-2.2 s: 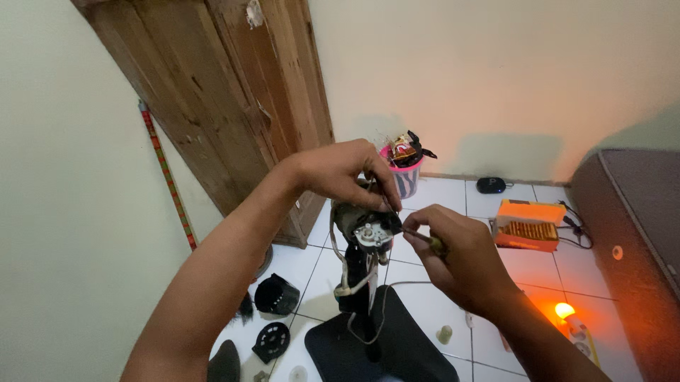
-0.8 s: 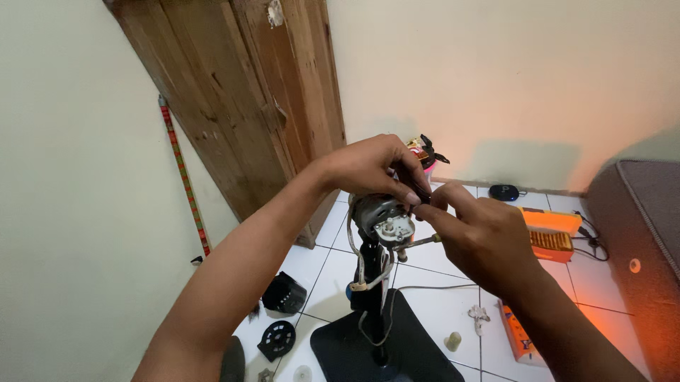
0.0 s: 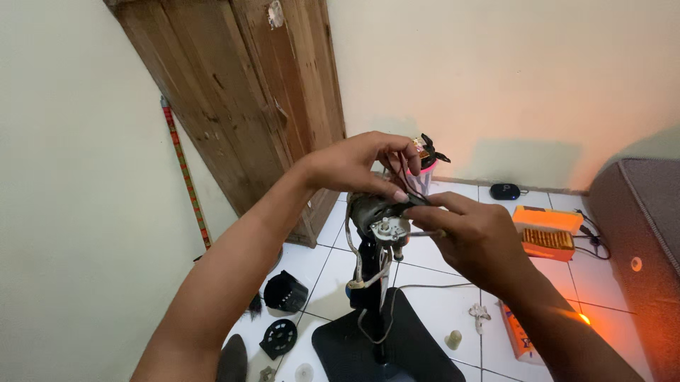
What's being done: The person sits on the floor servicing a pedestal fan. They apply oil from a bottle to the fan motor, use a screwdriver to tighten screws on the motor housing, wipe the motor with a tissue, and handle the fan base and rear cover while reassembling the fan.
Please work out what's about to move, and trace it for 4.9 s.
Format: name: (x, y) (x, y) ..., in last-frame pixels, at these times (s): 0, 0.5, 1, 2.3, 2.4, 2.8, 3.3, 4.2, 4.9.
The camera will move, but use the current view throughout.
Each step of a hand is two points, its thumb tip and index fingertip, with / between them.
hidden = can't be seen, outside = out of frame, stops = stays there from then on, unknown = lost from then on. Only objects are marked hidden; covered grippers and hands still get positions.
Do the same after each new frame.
green-handled screwdriver: (439, 233) (430, 246) (427, 250) (423, 252) (423, 253) (435, 254) (480, 188) (434, 191) (430, 192)
black capacitor with wires: (418, 202) (418, 207) (423, 212) (415, 211) (416, 212) (416, 212) (417, 216) stops
left hand: (402, 199)/(416, 176) (407, 205)/(423, 183) (414, 203)/(419, 190) stops
right hand: (419, 225)/(410, 214) (435, 227)/(411, 220) (442, 231)/(414, 221) (433, 238)/(406, 222) (432, 239)/(407, 221) (421, 250)/(412, 223) (502, 228)/(510, 208) (469, 190)/(453, 187) (461, 191)/(432, 182)

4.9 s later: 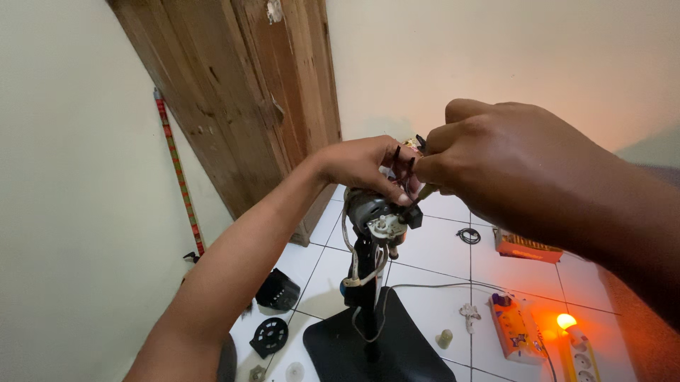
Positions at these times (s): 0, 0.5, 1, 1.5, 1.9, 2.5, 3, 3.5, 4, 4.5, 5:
green-handled screwdriver: (427, 191) (427, 189) (427, 187) (426, 185) (425, 165) (432, 154) (432, 155) (430, 158) (431, 162) (435, 146) (431, 112)
black capacitor with wires: (412, 216) (417, 216) (426, 212) (432, 211) (429, 210) (431, 210) (431, 212) (433, 209) (434, 207) stops
left hand: (405, 206)/(416, 192) (412, 206)/(419, 192) (419, 202)/(426, 189) (419, 200)/(427, 188) (419, 201)/(433, 184) (420, 199)/(430, 188) (419, 202)/(432, 189) (420, 199)/(435, 190) (424, 197)/(437, 187) (424, 193)/(439, 177) (424, 194)/(436, 184)
right hand: (458, 190)/(430, 181) (464, 204)/(428, 194) (472, 204)/(436, 200) (436, 182)/(448, 174) (406, 160)/(412, 142) (424, 140)/(430, 122) (429, 132)/(440, 118) (423, 146)/(434, 139) (433, 150)/(450, 140) (415, 106)/(404, 111) (431, 61)/(424, 98)

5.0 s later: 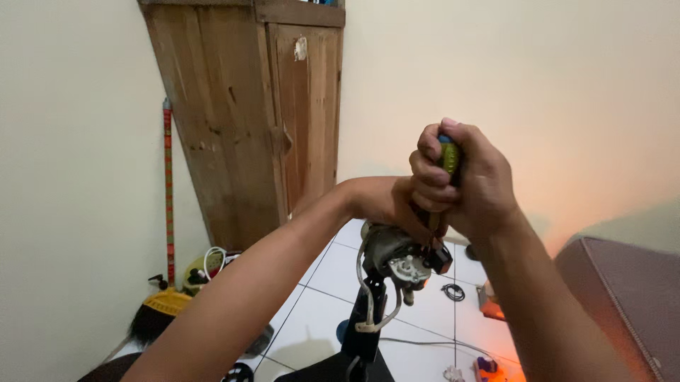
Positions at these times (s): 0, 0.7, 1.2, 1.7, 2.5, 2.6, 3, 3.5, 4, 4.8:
green-handled screwdriver: (447, 166) (454, 170) (450, 164) (439, 171) hidden hidden hidden outside (471, 339) (470, 321)
left hand: (426, 244)/(438, 236) (423, 243)/(431, 239) (424, 245)/(437, 240) (421, 242)/(432, 235) (406, 284)/(396, 248) (408, 289)/(400, 264) (405, 278)/(393, 274) (400, 287)/(397, 267) (404, 290)/(395, 280) (340, 261)/(338, 233)
right hand: (453, 120)/(442, 151) (467, 130)/(452, 152) (466, 136)/(448, 151) (455, 128)/(435, 151) (483, 342)/(476, 367) (477, 351)/(473, 375) (492, 367)/(486, 381) (466, 365)/outside (444, 324)/(450, 334) (440, 304)/(440, 311)

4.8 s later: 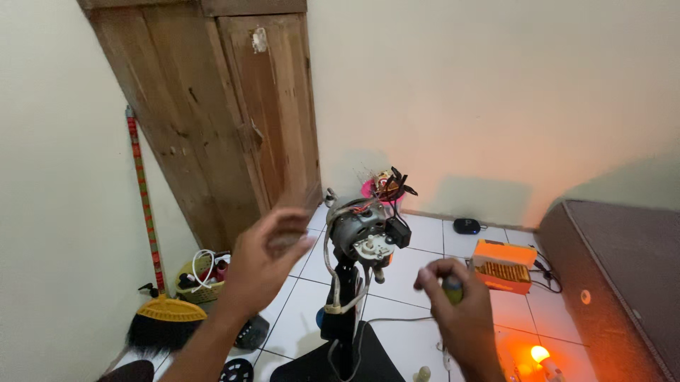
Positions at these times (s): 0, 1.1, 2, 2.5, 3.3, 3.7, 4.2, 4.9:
green-handled screwdriver: (452, 289) (412, 333) (420, 320) (413, 331) (386, 311) (391, 309) (403, 299) (408, 312)
white sleeved cable with plastic clamp: (336, 308) (376, 308) (371, 295) (373, 297) (358, 274) (362, 278) (364, 268) (374, 272)
left hand: (315, 246)/(311, 219) outside outside outside outside (258, 359)/(266, 353) (314, 263)/(331, 262) (341, 253)/(344, 253)
right hand: (422, 276)/(423, 283) (381, 319)/(377, 327) (387, 293)/(386, 283) (376, 304)/(388, 282) (364, 275)/(374, 261) (371, 276)/(379, 259) (374, 267)/(381, 257) (384, 279)/(390, 266)

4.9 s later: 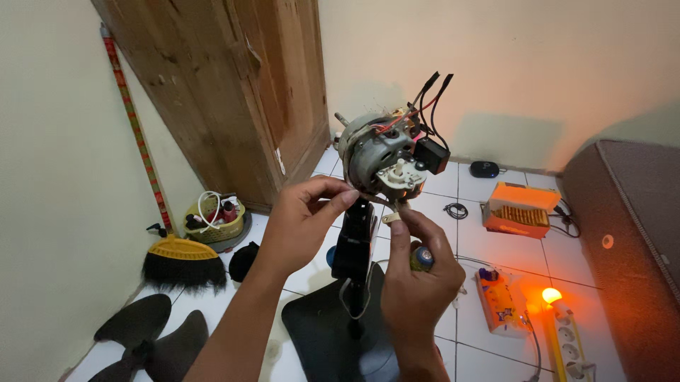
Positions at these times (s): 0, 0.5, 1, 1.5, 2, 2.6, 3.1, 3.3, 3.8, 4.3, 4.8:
green-handled screwdriver: (422, 258) (437, 281) (420, 272) (405, 265) (386, 263) (394, 240) (382, 259) (387, 256) (405, 250) (401, 247) (408, 241)
white sleeved cable with plastic clamp: (391, 216) (391, 225) (391, 224) (384, 216) (376, 207) (367, 199) (374, 206) (374, 204) (367, 206) stops
left hand: (353, 196)/(355, 197) (356, 194)/(359, 196) (356, 193)/(358, 196) (352, 197)/(356, 197) (352, 197)/(356, 197) (352, 197)/(356, 196) (353, 202)/(357, 201) (350, 203)/(356, 202) (348, 207)/(351, 206) (347, 208)/(351, 206) (368, 219)/(373, 210)
right hand: (398, 224)/(405, 211) (409, 245)/(427, 227) (392, 237)/(408, 215) (386, 224)/(398, 214) (376, 225)/(386, 210) (376, 198)/(392, 200) (382, 215)/(389, 203) (382, 217)/(390, 207) (371, 213)/(381, 198) (373, 211)/(378, 196) (377, 216)/(380, 194)

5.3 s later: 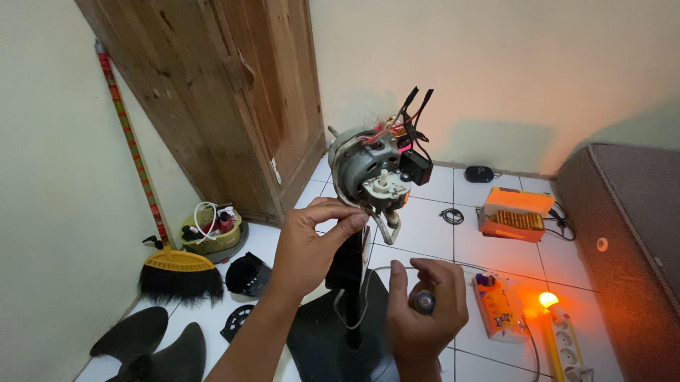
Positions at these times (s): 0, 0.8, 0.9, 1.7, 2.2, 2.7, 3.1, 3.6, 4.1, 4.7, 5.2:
green-handled screwdriver: (423, 301) (427, 261) (428, 265) (387, 285) (395, 298) (402, 309) (432, 354) (391, 327) (384, 311) (380, 321) (367, 318)
white sleeved cable with plastic clamp: (367, 212) (377, 210) (374, 211) (367, 214) (355, 205) (358, 213) stops
small silver screw: hidden hidden hidden hidden hidden hidden (340, 331) (324, 278) (338, 270) (339, 276) (336, 268)
left hand: (365, 221)/(366, 213) (366, 216)/(367, 209) (362, 216)/(365, 212) (358, 219)/(362, 216) (356, 225)/(360, 225) (344, 252)/(352, 249) (334, 321)/(345, 316) (320, 276)/(328, 274) (332, 267)/(340, 263) (332, 269)/(337, 270) (334, 261)/(338, 262)
right hand: (397, 263)/(415, 262) (410, 223)/(414, 212) (405, 229)/(411, 216) (367, 245)/(373, 237) (365, 247)/(364, 220) (383, 279)/(386, 268) (547, 366)/(495, 352) (385, 328)/(391, 295) (389, 334)/(388, 299) (381, 334)/(386, 304) (371, 329)/(372, 308)

